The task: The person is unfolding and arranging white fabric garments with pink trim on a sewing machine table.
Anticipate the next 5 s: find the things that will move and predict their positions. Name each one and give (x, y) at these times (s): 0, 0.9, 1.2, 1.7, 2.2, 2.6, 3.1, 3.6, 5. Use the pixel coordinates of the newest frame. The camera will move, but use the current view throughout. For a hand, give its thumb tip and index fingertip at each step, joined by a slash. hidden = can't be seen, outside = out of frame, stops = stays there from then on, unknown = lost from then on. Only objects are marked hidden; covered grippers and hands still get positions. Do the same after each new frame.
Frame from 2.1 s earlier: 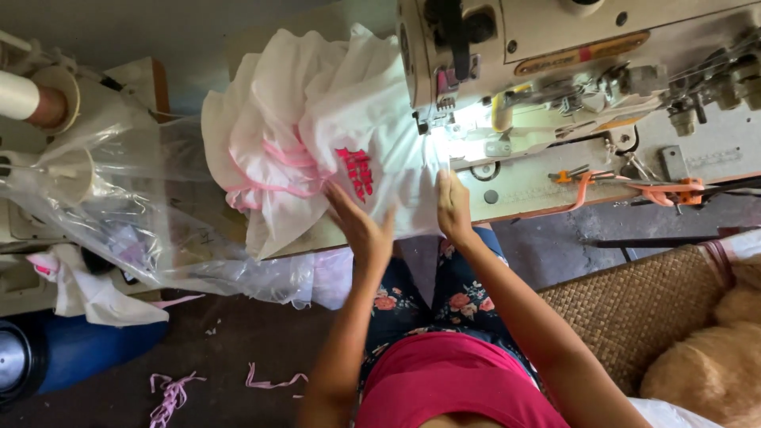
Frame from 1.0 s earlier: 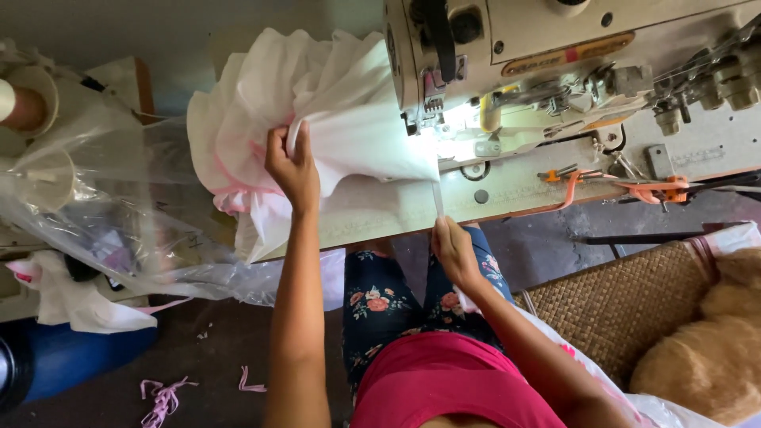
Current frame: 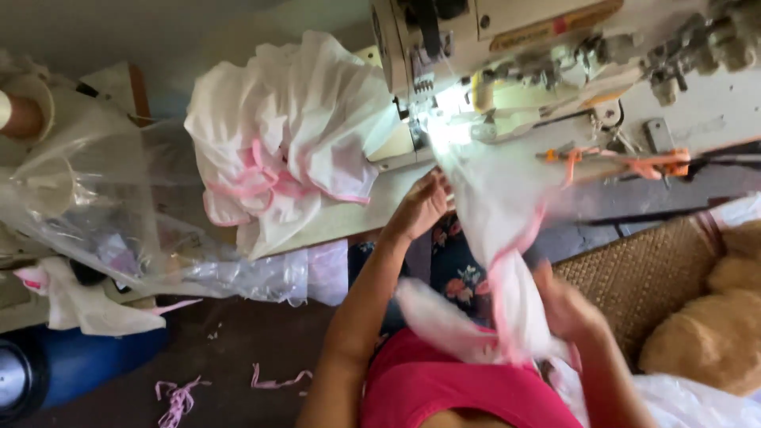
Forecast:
white garment with pink trim: (499, 244) (442, 221) (429, 220) (414, 208) (417, 208) (411, 217) (412, 205) (396, 170) (380, 166)
left hand: (441, 168)/(455, 162) (393, 182)/(373, 179) (376, 168)/(371, 171) (391, 152)/(379, 155) (386, 125)/(382, 131) (388, 146)/(380, 147) (384, 128)/(369, 128) (372, 68)/(355, 72) (332, 103)/(326, 113)
right hand: (509, 269)/(497, 269) (484, 244)/(491, 217) (447, 185)/(450, 184) (428, 172)/(429, 174) (453, 160)/(450, 168) (451, 220)/(441, 231) (446, 206)/(439, 206) (433, 174)/(434, 196) (439, 184)/(434, 202)

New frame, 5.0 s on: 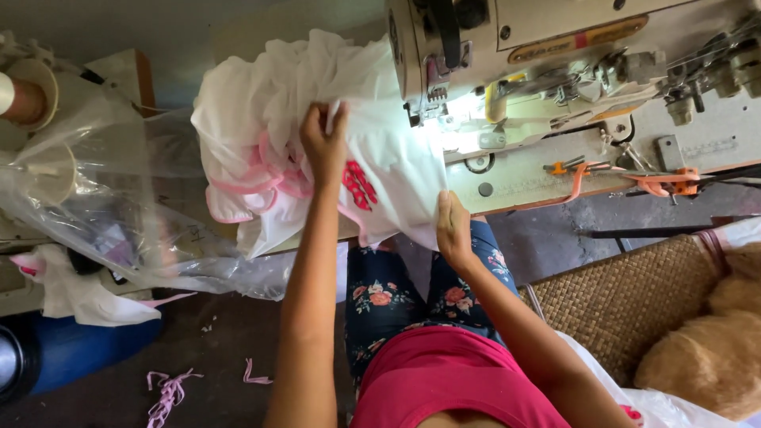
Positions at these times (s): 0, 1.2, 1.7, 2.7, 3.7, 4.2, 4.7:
white garment with pink trim: (386, 172) (379, 141) (359, 119) (349, 102) hidden hidden hidden
white garment with pink trim: (594, 374) (539, 312) (533, 299) (414, 211) (396, 207) (385, 191) (382, 192)
left hand: (341, 106)/(334, 116) (326, 147)/(324, 154) (322, 114)/(315, 117) (364, 148)/(355, 159) (364, 111)/(346, 114) (351, 93)/(322, 76) (322, 199)/(322, 203)
right hand: (445, 193)/(439, 210) (450, 227)/(447, 248) (453, 199)/(442, 205) (462, 196)/(466, 213) (447, 219)/(442, 237) (443, 195)/(440, 216) (445, 194)/(436, 208)

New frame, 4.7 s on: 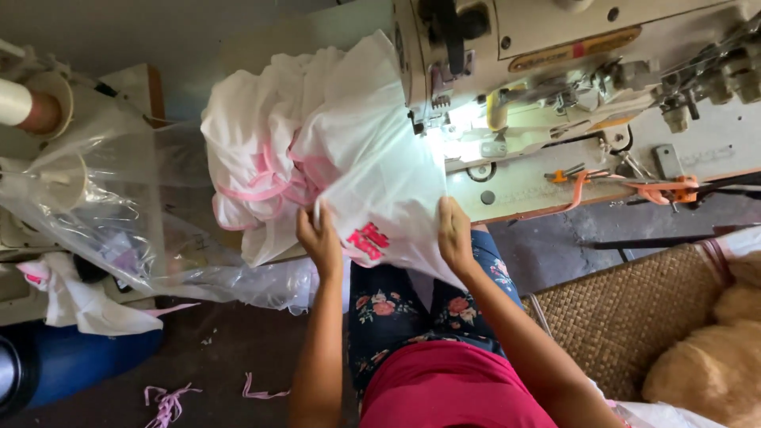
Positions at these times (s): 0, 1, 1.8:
white garment with pink trim: (383, 196) (373, 177) (368, 157)
left hand: (324, 205)/(323, 208) (361, 233)/(350, 231) (307, 147)/(301, 156)
right hand: (444, 200)/(436, 214) (441, 177)/(431, 188) (450, 246)/(449, 268)

